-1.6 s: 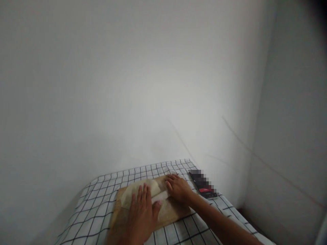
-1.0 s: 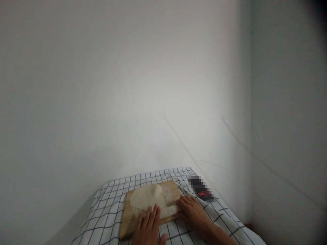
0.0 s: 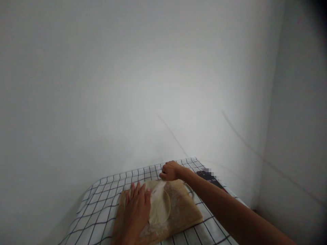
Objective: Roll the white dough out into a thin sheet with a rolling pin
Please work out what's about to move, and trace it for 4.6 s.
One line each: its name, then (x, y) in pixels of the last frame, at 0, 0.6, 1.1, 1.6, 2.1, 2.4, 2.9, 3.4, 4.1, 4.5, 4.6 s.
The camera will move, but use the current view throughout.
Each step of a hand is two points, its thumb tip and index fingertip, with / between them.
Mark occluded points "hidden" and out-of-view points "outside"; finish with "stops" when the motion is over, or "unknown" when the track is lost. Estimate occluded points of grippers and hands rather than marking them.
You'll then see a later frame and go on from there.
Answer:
wooden rolling pin: (153, 193) (159, 195) (160, 193) (161, 194) (165, 200) (161, 194) (163, 194) (171, 206) (159, 194) (162, 196) (163, 196)
right hand: (161, 175)/(165, 177) (167, 177)/(163, 178) (166, 176)/(166, 179) (169, 177)/(166, 177) (179, 189)/(175, 184) (168, 176)/(166, 175) (169, 176)/(166, 176) (186, 200)/(179, 188) (162, 175)/(160, 175) (168, 177)/(165, 176) (170, 180)/(167, 178)

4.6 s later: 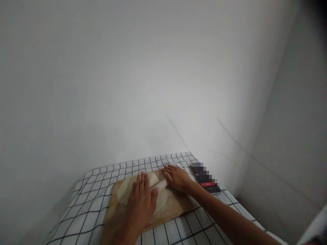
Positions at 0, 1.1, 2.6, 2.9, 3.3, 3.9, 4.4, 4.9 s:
wooden rolling pin: (156, 188) (149, 184) (153, 184) (156, 184) (159, 189) (154, 182) (157, 190) (157, 191)
left hand: (155, 189)/(148, 176) (141, 189)/(143, 180) (148, 184)/(145, 177) (152, 184)/(146, 175) (158, 195)/(150, 181) (150, 180)/(145, 175) (157, 192)/(149, 179) (157, 193)/(151, 180)
right hand: (165, 173)/(162, 170) (153, 169)/(160, 171) (157, 164)/(159, 169) (164, 168)/(162, 169) (172, 176)/(167, 173) (160, 165)/(161, 169) (170, 176)/(166, 176) (167, 175)/(164, 173)

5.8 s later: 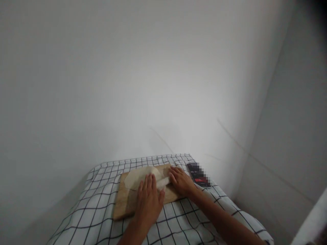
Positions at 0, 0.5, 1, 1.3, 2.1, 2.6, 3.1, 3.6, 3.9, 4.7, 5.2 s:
wooden rolling pin: (160, 184) (156, 189) (152, 179) (152, 177) (150, 183) (152, 178) (149, 182) (145, 193) (144, 199) (144, 200) (146, 216)
left hand: (161, 189)/(155, 176) (151, 196)/(150, 183) unknown
right hand: (170, 175)/(167, 170) (167, 188)/(170, 188) (160, 175)/(164, 179) (164, 172)/(165, 177) (159, 185)/(160, 177) (162, 170)/(161, 172) (161, 179)/(161, 174) (158, 197)/(156, 188) (158, 204)/(159, 198) (158, 205)/(159, 197) (166, 205)/(168, 203)

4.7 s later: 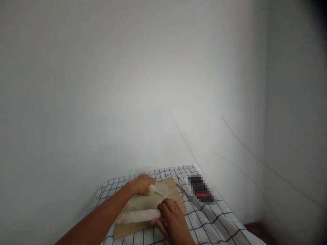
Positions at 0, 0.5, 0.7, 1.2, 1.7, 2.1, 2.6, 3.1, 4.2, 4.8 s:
wooden rolling pin: (142, 216) (144, 233) (176, 182) (178, 174) (180, 175) (180, 175) (179, 172) (177, 171) (148, 200) (154, 199)
white dough sheet: (147, 201) (147, 200) (147, 199) (146, 201) (108, 215) (104, 231) (106, 211) (143, 203) stops
right hand: (155, 221)/(156, 213) (164, 222)/(165, 219) (173, 192)/(177, 198) (174, 184)/(179, 193) (174, 186)/(182, 194) (174, 186)/(181, 194) (175, 183)/(180, 192) (174, 182)/(178, 191) (153, 186)/(165, 192) (163, 186)/(161, 182)

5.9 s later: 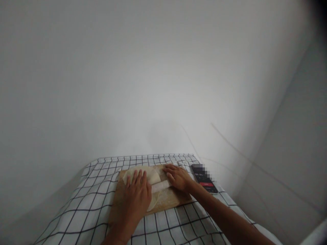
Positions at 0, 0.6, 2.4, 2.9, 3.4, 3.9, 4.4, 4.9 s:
wooden rolling pin: (156, 187) (160, 196) (185, 164) (175, 172) (152, 184) (149, 187) (152, 190) (153, 191)
left hand: (147, 184)/(147, 174) (154, 204)/(153, 187) (111, 209)/(114, 194) (117, 208)/(122, 193) (137, 178)/(141, 178) (139, 184)/(138, 175) (145, 186)/(142, 174) (144, 190)/(143, 179)
right hand: (167, 174)/(163, 170) (174, 185)/(169, 180) (185, 179)/(181, 188) (182, 189)/(184, 193) (159, 183)/(172, 182) (154, 174)/(164, 181) (163, 175)/(158, 172) (162, 174)/(160, 175)

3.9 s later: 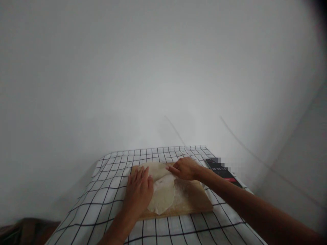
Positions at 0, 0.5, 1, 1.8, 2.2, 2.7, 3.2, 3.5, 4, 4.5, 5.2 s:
wooden rolling pin: (160, 182) (164, 184) (165, 185) (169, 186) (170, 190) (165, 182) (168, 184) (173, 195) (169, 182) (169, 181) (173, 194)
left hand: (150, 178)/(149, 169) (156, 181)/(153, 168) (156, 185)/(154, 173) (160, 185)/(157, 172) (162, 192)/(159, 177) (155, 183)/(156, 174) (162, 183)/(158, 172) (167, 204)/(166, 184) (162, 182)/(159, 171) (161, 175)/(159, 166) (166, 189)/(162, 175)
right hand: (165, 169)/(176, 176) (175, 169)/(169, 165) (175, 169)/(172, 169) (181, 174)/(176, 170) (184, 182)/(179, 177) (173, 163)/(173, 167) (178, 169)/(173, 165) (188, 185)/(182, 178) (178, 167)/(174, 165) (179, 166)/(174, 161) (187, 190)/(181, 182)

